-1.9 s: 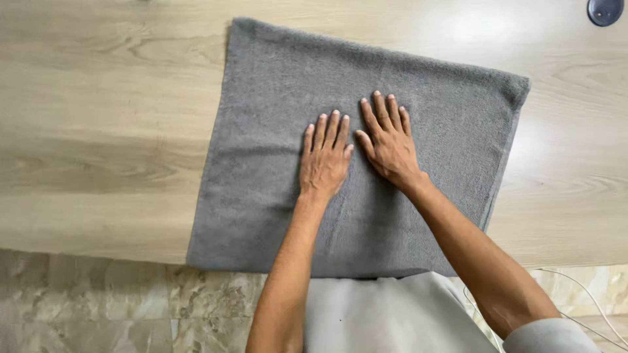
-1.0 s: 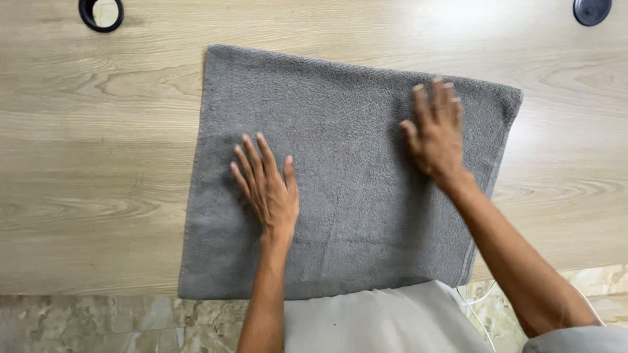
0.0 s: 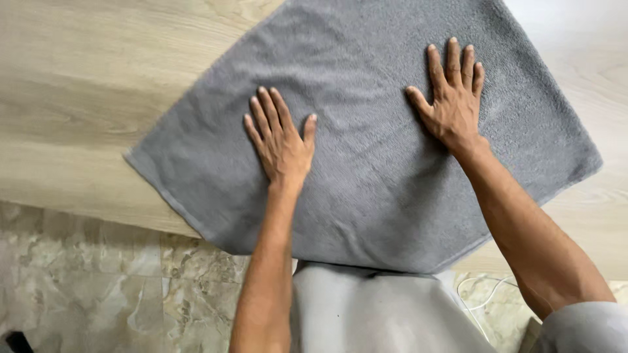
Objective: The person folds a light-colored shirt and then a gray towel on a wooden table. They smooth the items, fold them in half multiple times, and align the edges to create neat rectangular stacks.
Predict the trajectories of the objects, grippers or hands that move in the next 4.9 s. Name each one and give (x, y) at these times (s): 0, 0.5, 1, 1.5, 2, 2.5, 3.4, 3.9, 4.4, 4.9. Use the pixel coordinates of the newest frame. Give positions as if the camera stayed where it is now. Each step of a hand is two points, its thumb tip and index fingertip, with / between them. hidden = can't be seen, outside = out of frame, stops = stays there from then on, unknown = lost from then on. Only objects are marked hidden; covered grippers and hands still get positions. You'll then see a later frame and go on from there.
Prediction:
gray towel: (373, 132) (369, 123) (368, 125) (374, 116) (364, 117) (364, 117) (364, 117) (364, 117) (364, 131) (366, 129)
left hand: (313, 118)/(270, 91) (359, 145)/(334, 114) (313, 152)/(292, 119) (287, 152)/(263, 125) (302, 165)/(283, 135) (296, 171)/(277, 143) (321, 207)/(306, 175) (263, 222)/(246, 214) (251, 213)/(252, 218) (254, 198)/(255, 204)
right hand: (407, 90)/(432, 49) (458, 112)/(484, 80) (474, 137)/(507, 112) (478, 157)/(508, 133) (485, 160)/(516, 139) (447, 181)/(471, 154) (466, 206)/(485, 180) (507, 220)/(527, 215) (514, 230)/(509, 229) (509, 236)/(505, 232)

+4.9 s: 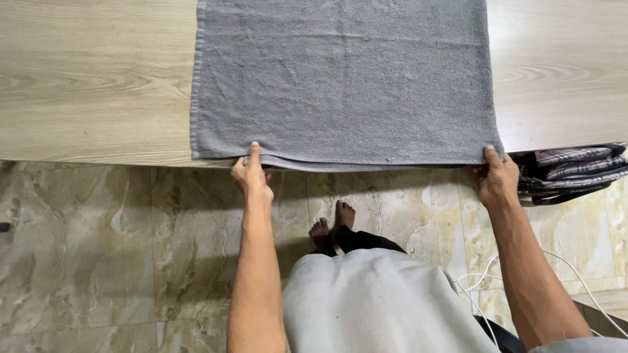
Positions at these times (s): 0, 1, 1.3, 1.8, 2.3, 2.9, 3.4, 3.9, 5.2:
gray towel: (343, 71) (340, 64) (343, 52) outside (360, 4) (369, 17) (360, 26) (365, 48) (379, 108)
left hand: (254, 144)/(256, 154) (244, 153)/(244, 147) (243, 130)/(243, 122) (220, 25)/(234, 22) (241, 4)/outside outside outside (298, 48)/(273, 20) (300, 94)/(296, 78)
right hand: (488, 147)/(484, 148) (506, 146)/(503, 140) (526, 134)/(523, 112) (557, 43)/(555, 13) outside outside outside (488, 35)/(510, 9) (539, 50)/(542, 43)

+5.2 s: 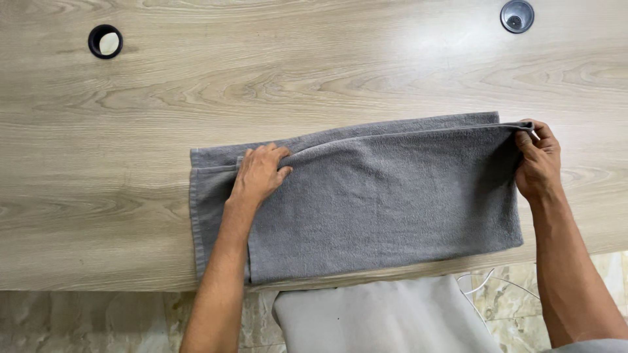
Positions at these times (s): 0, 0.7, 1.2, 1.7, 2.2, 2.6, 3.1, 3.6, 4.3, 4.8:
gray towel: (363, 201) (357, 178) (356, 178) (346, 170) (346, 170) (346, 170) (346, 170) (346, 170) (336, 149) (349, 122)
left hand: (292, 170)/(288, 154) (269, 139)/(259, 129) (257, 134)/(243, 126) (331, 152)/(330, 127) (292, 146)/(271, 119) (254, 158)/(220, 141) (343, 180)/(326, 150) (304, 160)/(283, 137) (326, 205)/(304, 181) (287, 158)/(273, 134)
right hand: (520, 130)/(523, 124) (503, 112)/(500, 110) (511, 115)/(510, 118) (428, 142)/(440, 117) (462, 138)/(481, 111) (468, 133)/(490, 105) (375, 158)/(380, 125) (383, 142)/(390, 112) (480, 137)/(495, 138) (463, 173)/(478, 183)

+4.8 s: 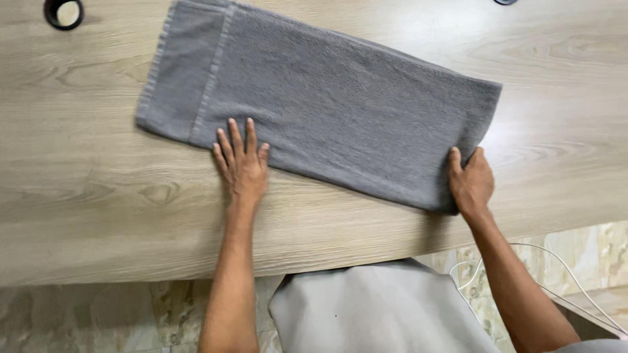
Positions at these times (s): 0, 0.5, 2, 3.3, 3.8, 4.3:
gray towel: (324, 103) (296, 82) (269, 161) (216, 346) outside (204, 277)
left hand: (267, 145)/(250, 119) (329, 135)/(306, 107) (289, 191)/(245, 179) (247, 329)/(252, 295) (238, 264)/(235, 249) (220, 208)/(226, 202)
right hand: (453, 150)/(468, 159) (447, 130)/(472, 114) (369, 180)/(395, 154) (376, 291)/(375, 262) (379, 230)/(376, 225) (367, 176)/(367, 179)

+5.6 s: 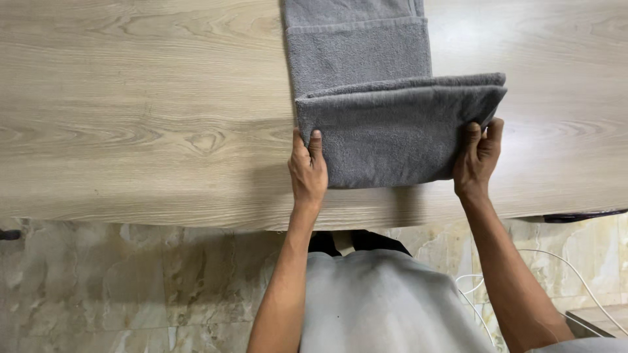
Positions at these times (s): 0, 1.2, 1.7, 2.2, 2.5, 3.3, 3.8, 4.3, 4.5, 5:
gray towel: (373, 103) (382, 83) (364, 135) (362, 113) (366, 117) (359, 120) (359, 120) (359, 120) (355, 122) (352, 111)
left hand: (318, 137)/(313, 135) (297, 93)/(295, 91) (301, 216)/(321, 189) (343, 152)/(326, 121) (344, 129)/(329, 97) (357, 144)/(345, 112) (307, 169)/(302, 146) (317, 222)/(320, 191) (317, 218)/(319, 195) (298, 208)/(305, 197)
right hand: (463, 125)/(460, 133) (477, 90)/(473, 77) (443, 187)/(426, 177) (385, 141)/(397, 112) (389, 120)/(401, 89) (372, 140)/(384, 107) (405, 154)/(412, 128) (403, 215)/(417, 176) (405, 208)/(415, 177) (417, 200)/(417, 186)

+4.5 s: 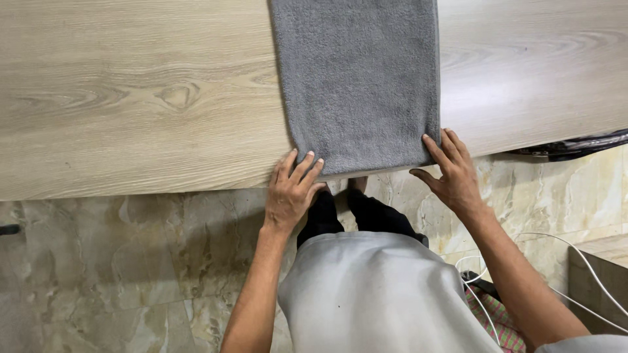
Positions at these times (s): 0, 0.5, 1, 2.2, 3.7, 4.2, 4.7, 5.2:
gray towel: (358, 78) (354, 66) (359, 42) (373, 49) (364, 49) (365, 45) (372, 43) (366, 43)
left hand: (321, 187)/(321, 163) (300, 178)/(307, 165) (291, 129)/(288, 117) (299, 40)/(294, 34) (327, 147)/(305, 137) (308, 118)/(296, 122) (313, 71)/(298, 69) (308, 82)/(295, 79)
right hand: (415, 173)/(426, 138) (428, 163)/(428, 147) (452, 105)/(447, 106) (476, 15)/(477, 23) (445, 89)/(445, 94) (437, 85)/(441, 98) (449, 71)/(445, 70) (442, 68)/(442, 64)

